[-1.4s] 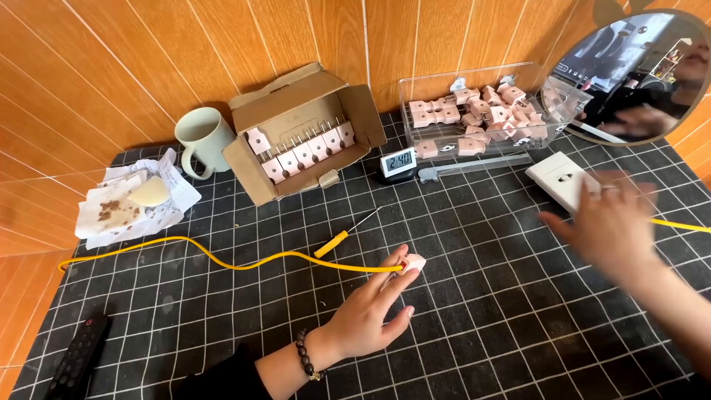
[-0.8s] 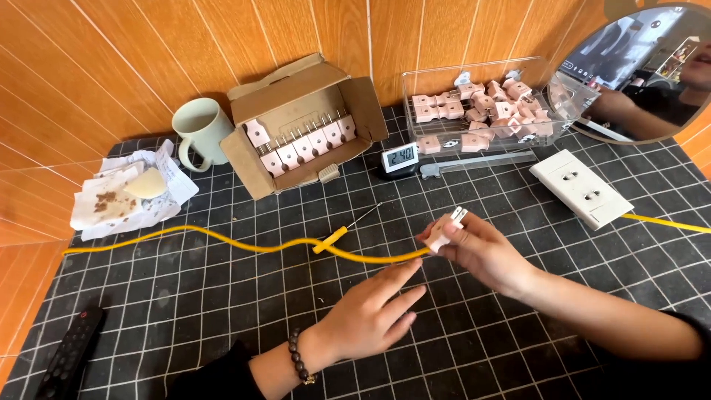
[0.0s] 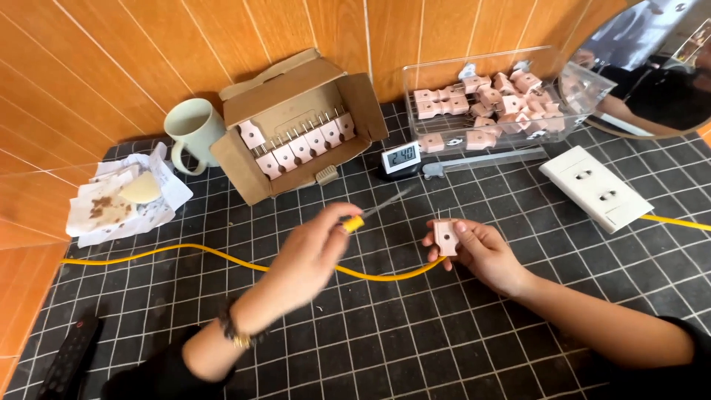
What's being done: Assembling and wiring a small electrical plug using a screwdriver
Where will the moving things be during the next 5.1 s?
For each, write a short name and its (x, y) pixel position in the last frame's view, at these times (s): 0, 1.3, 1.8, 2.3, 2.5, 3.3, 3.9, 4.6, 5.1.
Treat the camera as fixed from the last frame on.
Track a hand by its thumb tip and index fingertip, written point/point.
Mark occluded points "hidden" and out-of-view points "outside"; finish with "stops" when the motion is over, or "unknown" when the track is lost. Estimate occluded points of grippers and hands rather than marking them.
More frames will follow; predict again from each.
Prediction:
yellow-handled screwdriver: (361, 219) (383, 255) (386, 247) (388, 254) (388, 254) (382, 245) stops
metal plug prong: (450, 216) (435, 221) (448, 210) (447, 210) (446, 211) (445, 212) (441, 219) (449, 210) (447, 214)
left hand: (341, 239)/(359, 216) (377, 272)/(385, 252) (375, 261)/(392, 247) (372, 268)/(390, 249) (375, 267)/(390, 251) (372, 255)/(388, 242) (374, 255)/(385, 244) (381, 264)/(391, 243) (374, 253)/(388, 241)
right hand: (456, 222)/(427, 222) (441, 242)/(423, 230) (454, 223)/(430, 215) (456, 227)/(425, 217) (454, 227)/(425, 221) (444, 230)/(434, 217) (439, 242)/(431, 222) (445, 232)/(434, 217) (442, 236)/(431, 220)

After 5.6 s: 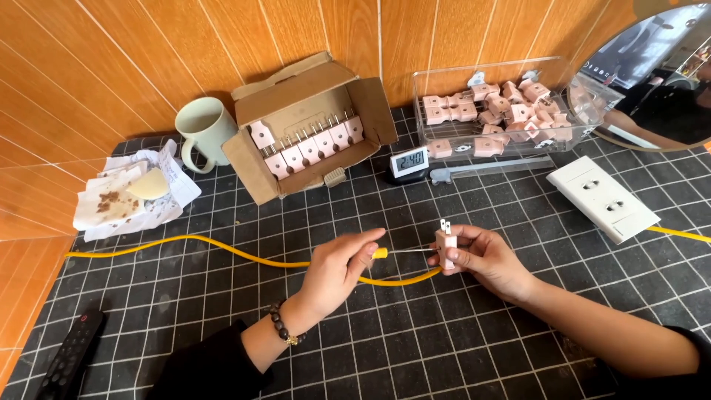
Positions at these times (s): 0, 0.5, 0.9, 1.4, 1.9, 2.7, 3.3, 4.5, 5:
yellow-handled screwdriver: (384, 253) (388, 253) (387, 250) (388, 248) (388, 253) (388, 252) (387, 249) (388, 296) (389, 303)
pink plug housing half (base): (450, 251) (457, 248) (457, 245) (456, 242) (457, 241) (457, 238) (470, 237) (516, 208) (516, 208)
pink plug housing half (cover): (442, 251) (445, 248) (445, 245) (444, 245) (443, 245) (443, 244) (435, 236) (416, 235) (470, 188)
metal plug prong: (442, 224) (445, 221) (445, 221) (446, 221) (444, 221) (446, 222) (462, 225) (434, 204) (440, 212)
metal plug prong: (448, 227) (451, 223) (452, 222) (451, 222) (450, 222) (452, 222) (468, 226) (437, 202) (442, 210)
left hand: (371, 246)/(385, 228) (385, 257)/(390, 234) (388, 258)/(391, 234) (380, 253)/(389, 233) (376, 251)/(386, 239) (379, 247)/(386, 242) (379, 251)/(384, 244) (395, 281)/(392, 269) (398, 285)/(396, 272)
right hand: (445, 251)/(434, 233) (446, 245)/(435, 230) (448, 243)/(436, 230) (448, 242)/(435, 230) (446, 243)/(435, 230) (449, 242)/(437, 235) (453, 229)/(434, 222) (432, 273)/(418, 234) (451, 239)/(466, 202)

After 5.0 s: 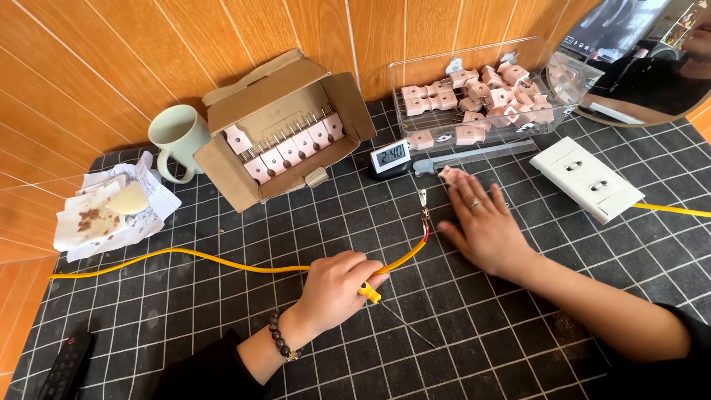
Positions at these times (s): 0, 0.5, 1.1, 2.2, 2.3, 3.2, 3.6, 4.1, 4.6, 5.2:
yellow-handled screwdriver: (377, 299) (381, 312) (387, 255) (376, 257) (380, 252) (390, 289) (387, 293) (387, 300) (386, 279) (373, 255)
metal plug prong: (422, 202) (434, 222) (433, 219) (430, 229) (432, 225) (432, 227) (435, 226) (419, 257) stops
metal plug prong: (424, 200) (438, 220) (439, 211) (436, 234) (446, 227) (449, 226) (442, 230) (438, 222) (445, 233) (446, 235)
left hand: (384, 280)/(383, 267) (393, 289)/(384, 283) (380, 266)/(383, 247) (366, 258)/(374, 238) (371, 264)/(380, 235) (382, 289)/(387, 271) (374, 286)/(386, 274) (382, 285)/(387, 277) (390, 287)/(385, 260) (362, 261)/(382, 251)
right hand: (437, 228)/(450, 190) (439, 245)/(433, 232) (453, 227)/(447, 213) (445, 237)/(436, 233) (447, 232)/(440, 226) (448, 231)/(440, 223) (447, 224)/(442, 225) (444, 230)/(435, 225) (447, 229)/(439, 225) (446, 231)/(438, 232)

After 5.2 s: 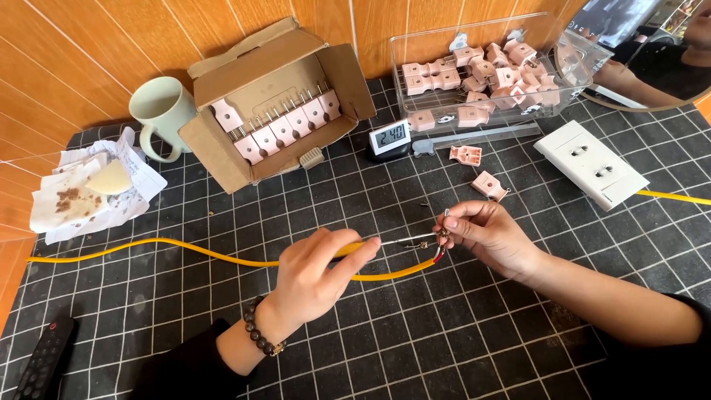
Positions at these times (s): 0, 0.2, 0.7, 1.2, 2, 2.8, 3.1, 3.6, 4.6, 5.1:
yellow-handled screwdriver: (370, 244) (373, 250) (375, 248) (377, 244) (395, 282) (386, 270) (359, 236) (391, 300) (375, 270) (385, 302)
yellow electrical cable: (239, 261) (239, 262) (237, 262) (241, 261) (245, 259) (241, 255) (221, 239) (220, 233) stops
pink plug housing half (base): (489, 187) (489, 187) (489, 187) (489, 187) (489, 187) (489, 187) (489, 187) (487, 184) (435, 246) (423, 282)
metal plug prong: (446, 223) (444, 224) (445, 225) (447, 226) (444, 221) (427, 220) (403, 247) (399, 253) (389, 266) (412, 283)
left hand: (359, 250)/(380, 241) (360, 252)/(382, 249) (359, 252)/(381, 249) (366, 251)/(376, 222) (391, 285)/(391, 267) (368, 267)/(376, 255) (345, 239)/(344, 221) (396, 294)/(415, 267) (387, 273)/(396, 264) (395, 286)/(410, 285)
right hand: (446, 220)/(438, 220) (445, 221)/(437, 222) (445, 220)/(438, 221) (445, 223)/(443, 221) (445, 217)/(438, 214) (438, 229)/(435, 224) (442, 227)/(437, 212) (468, 208)/(468, 181) (429, 253)/(416, 248) (415, 299)/(399, 281)

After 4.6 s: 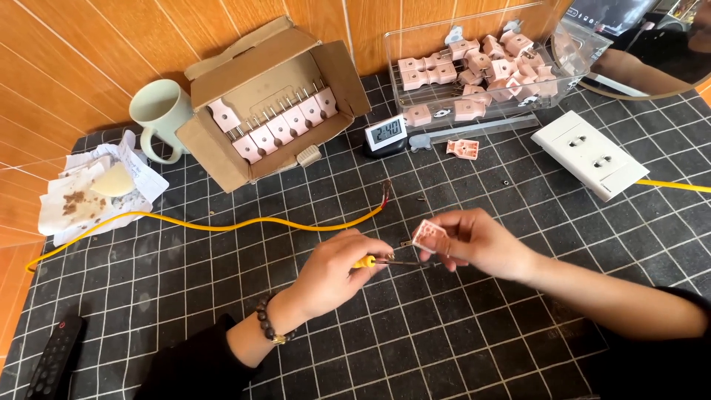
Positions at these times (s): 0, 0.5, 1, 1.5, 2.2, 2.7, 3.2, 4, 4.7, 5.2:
yellow-handled screwdriver: (371, 261) (380, 291) (388, 290) (388, 294) (380, 238) (380, 248) (385, 251) (384, 250) (371, 257) (381, 299)
pink plug housing half (base): (431, 237) (419, 272) (417, 279) (417, 279) (443, 213) (442, 217) (436, 222) (440, 221) (440, 216) (435, 231)
metal plug prong: (412, 239) (412, 239) (412, 239) (412, 239) (412, 239) (412, 239) (412, 239) (412, 239) (412, 239) (413, 254)
metal plug prong: (386, 257) (407, 272) (408, 276) (410, 274) (429, 206) (425, 208) (420, 213) (424, 212) (430, 202) (423, 215)
left hand: (383, 264)/(392, 254) (390, 275)/(404, 274) (391, 275)/(400, 276) (390, 277)/(401, 279) (374, 256)/(374, 239) (380, 260)/(374, 247) (389, 277)/(395, 249) (384, 265)/(380, 243) (373, 251)/(375, 235) (391, 272)/(409, 262)
right hand: (424, 243)/(412, 239) (411, 288)/(396, 271) (407, 296)/(400, 286) (409, 285)/(404, 282) (432, 220)/(432, 230) (430, 223)/(424, 216) (427, 229)/(421, 214) (431, 227)/(429, 224) (436, 204)/(421, 218) (432, 217)/(414, 236)

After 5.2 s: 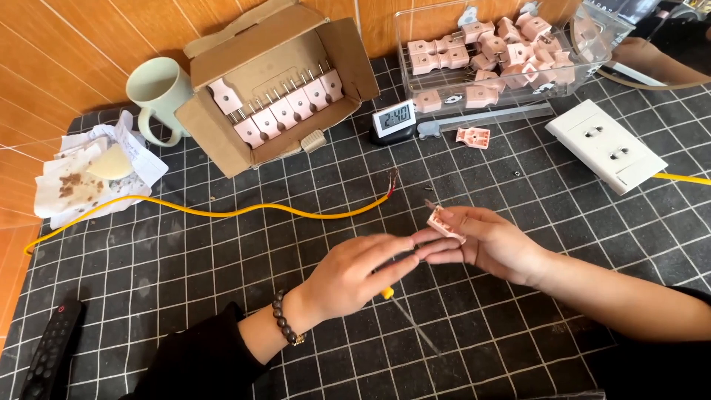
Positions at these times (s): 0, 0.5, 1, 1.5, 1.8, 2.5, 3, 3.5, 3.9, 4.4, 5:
yellow-handled screwdriver: (389, 294) (387, 307) (371, 297) (374, 292) (373, 288) (376, 255) (386, 232) (384, 242) stops
pink plug housing half (base): (446, 226) (441, 242) (432, 256) (432, 272) (429, 272) (433, 250) (451, 211) stops
metal plug prong: (423, 250) (425, 266) (420, 262) (417, 267) (416, 264) (422, 236) (441, 194) (440, 199) stops
metal plug prong: (433, 209) (430, 225) (421, 239) (419, 258) (418, 256) (430, 231) (453, 193) (451, 196) stops
left hand: (399, 267)/(419, 257) (401, 273)/(420, 266) (403, 269)/(415, 263) (404, 269)/(414, 263) (404, 262)/(413, 261) (393, 256)/(382, 233) (382, 244)/(389, 219) (379, 250)/(384, 238) (375, 244)/(380, 241) (400, 264)/(400, 230) (401, 263)/(400, 227)
right hand: (444, 211)/(424, 230) (438, 228)/(424, 249) (424, 252)/(417, 265) (425, 286)/(425, 285) (421, 282)/(420, 287) (426, 249)/(417, 257) (444, 212)/(435, 205) (442, 217)/(435, 207) (442, 219)/(437, 203) (441, 222)/(436, 227) (443, 220)/(436, 223)

